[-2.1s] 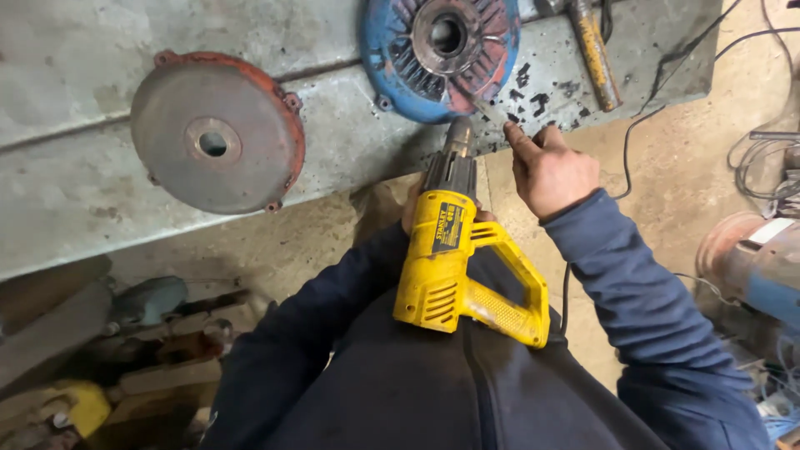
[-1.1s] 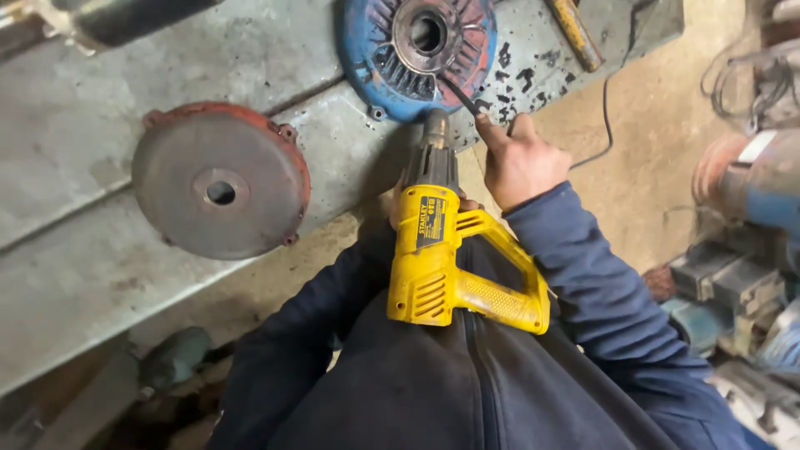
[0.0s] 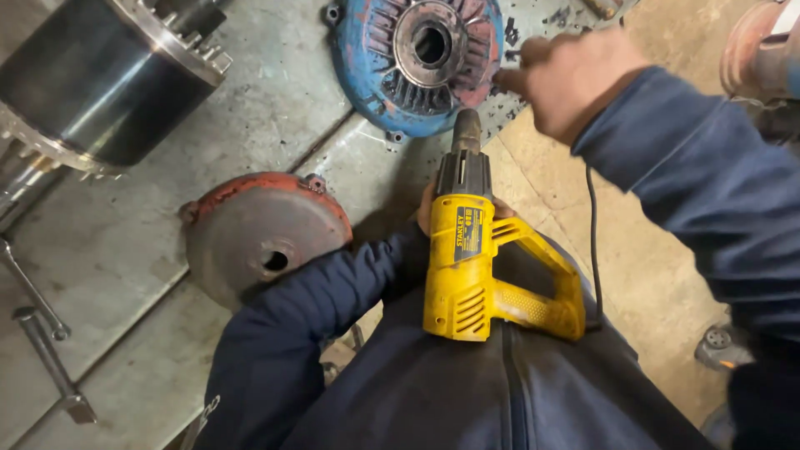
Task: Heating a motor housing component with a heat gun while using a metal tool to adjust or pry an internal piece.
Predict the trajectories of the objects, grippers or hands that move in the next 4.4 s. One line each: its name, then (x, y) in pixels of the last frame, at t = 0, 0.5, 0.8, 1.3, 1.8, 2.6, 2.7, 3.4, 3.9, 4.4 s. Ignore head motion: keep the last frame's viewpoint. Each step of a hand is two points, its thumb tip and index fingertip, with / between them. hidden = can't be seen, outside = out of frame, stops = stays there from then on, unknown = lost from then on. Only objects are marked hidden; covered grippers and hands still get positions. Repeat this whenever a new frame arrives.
thin metal scraper knife: (495, 80) (481, 89) (494, 76) (540, 77) (502, 88) (496, 96) (496, 94) (500, 99) (498, 97) (478, 98)
right hand: (515, 96)/(500, 79) (523, 101)/(493, 85) (557, 80)/(514, 67) (546, 93)/(540, 80) (523, 113)/(522, 96) (513, 122)/(506, 104) (518, 112)/(510, 94) (516, 118)/(515, 104) (509, 110)/(511, 96) (505, 111)/(503, 98)

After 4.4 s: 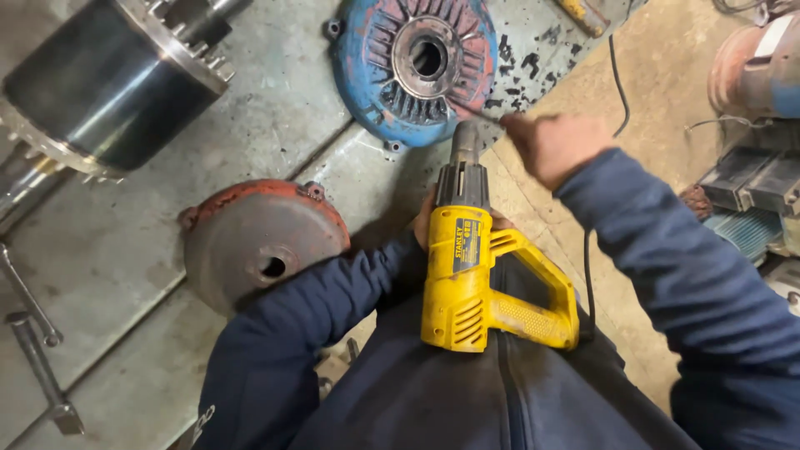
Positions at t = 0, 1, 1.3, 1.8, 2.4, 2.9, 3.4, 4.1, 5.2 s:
thin metal scraper knife: (485, 117) (521, 128) (530, 131) (499, 119) (501, 135) (500, 124) (503, 135) (501, 97) (512, 94)
right hand: (512, 132)/(510, 117) (491, 170)/(484, 161) (549, 143)/(545, 140) (517, 129)/(514, 122) (518, 150)/(512, 140) (521, 139)/(512, 141) (518, 152)/(516, 139) (532, 102)/(536, 95) (551, 98)/(557, 90)

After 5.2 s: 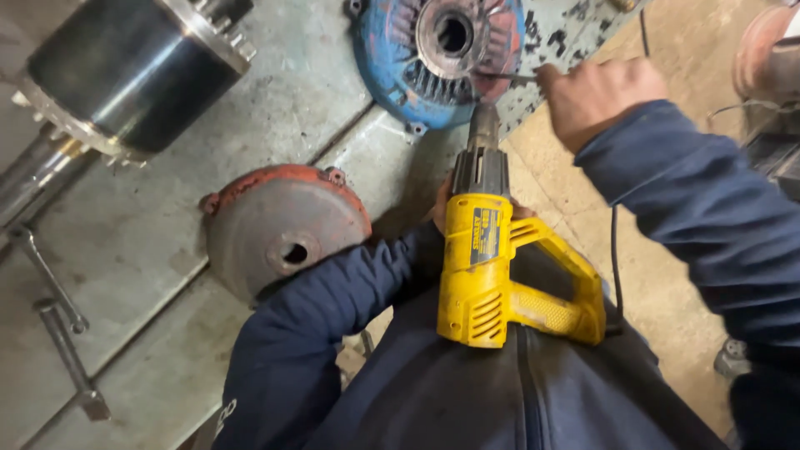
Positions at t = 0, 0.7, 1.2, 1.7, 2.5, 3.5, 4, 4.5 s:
yellow Stanley heat gun: (478, 239) (476, 236) (474, 232) (470, 235) (467, 235) (465, 237) (558, 224) (583, 213)
thin metal scraper knife: (518, 77) (514, 106) (508, 106) (517, 100) (518, 91) (533, 32) (533, 49) (530, 51)
left hand: (385, 201)/(452, 233) (387, 202)/(453, 233) (388, 200)/(454, 231) (412, 189)/(483, 223) (435, 168)/(509, 201) (437, 189)/(493, 197) (494, 184)/(553, 167) (518, 185)/(567, 160)
right hand: (559, 79)/(566, 72) (544, 117)/(541, 104) (541, 118)/(538, 101) (537, 126)/(537, 112) (547, 105)/(560, 96) (556, 38)/(596, 15) (530, 42)/(563, 2) (535, 42)/(562, 2)

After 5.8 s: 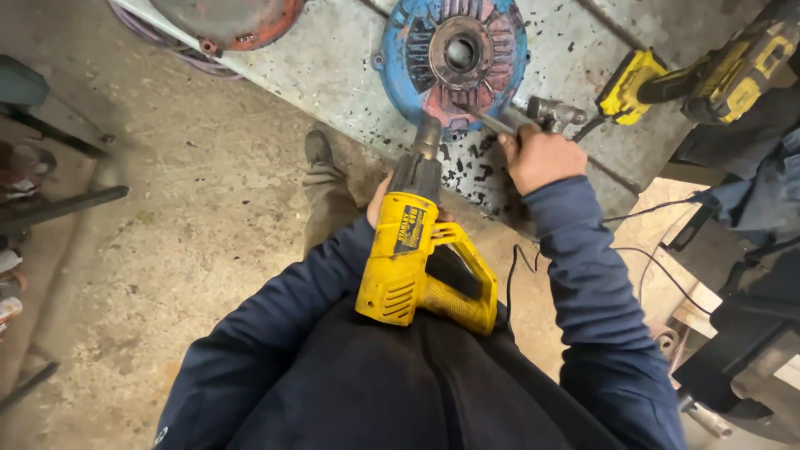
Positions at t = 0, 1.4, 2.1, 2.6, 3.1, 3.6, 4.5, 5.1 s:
yellow Stanley heat gun: (404, 231) (398, 254) (403, 240) (389, 240) (390, 235) (389, 235) (388, 238) (386, 242)
thin metal scraper knife: (495, 124) (512, 252) (529, 203) (487, 115) (476, 108) hidden hidden hidden
left hand: (392, 169)/(439, 207) (405, 178)/(438, 204) (396, 173)/(439, 204) (378, 173)/(423, 195) (376, 168)/(424, 199) (374, 170)/(421, 202) (373, 173)/(424, 205) (375, 174)/(423, 209)
right hand: (501, 142)/(521, 144) (517, 258)/(500, 275) (524, 224)/(530, 216) (493, 124)/(490, 104) (491, 120)/(494, 107) (464, 96)/(472, 89) (447, 54)/(460, 51) (460, 54)/(469, 49)

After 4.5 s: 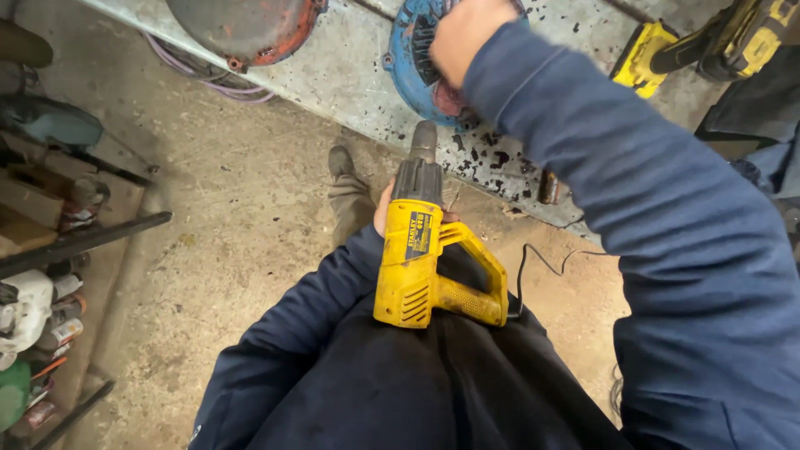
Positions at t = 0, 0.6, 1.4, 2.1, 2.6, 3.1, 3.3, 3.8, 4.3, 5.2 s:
yellow Stanley heat gun: (411, 238) (410, 242) (407, 240) (425, 243) (433, 238) (435, 231) (433, 227) (424, 226) (418, 220) (413, 223)
thin metal scraper knife: hidden hidden (527, 90) (505, 107) (513, 98) (510, 88) (504, 82) (499, 88) (476, 111) hidden
left hand: (393, 176)/(444, 203) (395, 176)/(444, 207) (392, 173)/(438, 199) (403, 179)/(446, 187) (405, 172)/(461, 191) (420, 170)/(462, 195) (421, 168)/(467, 198) (413, 166)/(456, 195) (409, 162)/(445, 186) (407, 158)/(450, 193)
right hand: (459, 56)/(471, 52) (473, 55)/(481, 49) (537, 92)/(547, 85) (523, 104)/(539, 99) (531, 95)/(542, 88) (508, 106)/(524, 104) (503, 100)/(516, 96) (494, 108)/(507, 108) (495, 116)/(512, 116) (474, 91)/(466, 63)

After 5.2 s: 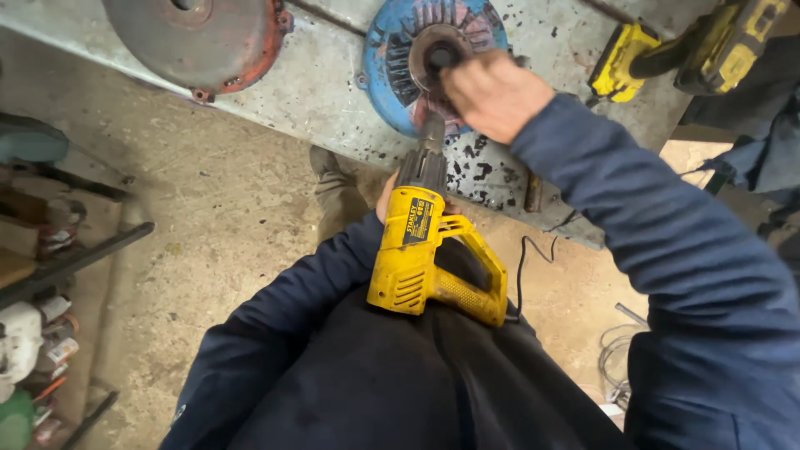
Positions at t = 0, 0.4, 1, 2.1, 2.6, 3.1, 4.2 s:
yellow Stanley heat gun: (412, 225) (408, 227) (416, 227) (394, 234) (401, 233) (415, 227) (399, 223)
thin metal scraper knife: hidden hidden hidden (537, 95) (532, 89) (524, 114) (556, 191)
left hand: (403, 161)/(448, 193) (397, 168)/(440, 193) (427, 210)/(447, 203) (399, 194)/(428, 207) (406, 184)/(436, 202) (407, 178)/(439, 199) (370, 165)/(398, 199)
right hand: (469, 90)/(460, 62) (485, 77)/(504, 79) (469, 106)/(456, 80) (534, 109)/(550, 109) (524, 109)/(539, 113) (518, 124)/(524, 136) (553, 218)/(573, 192)

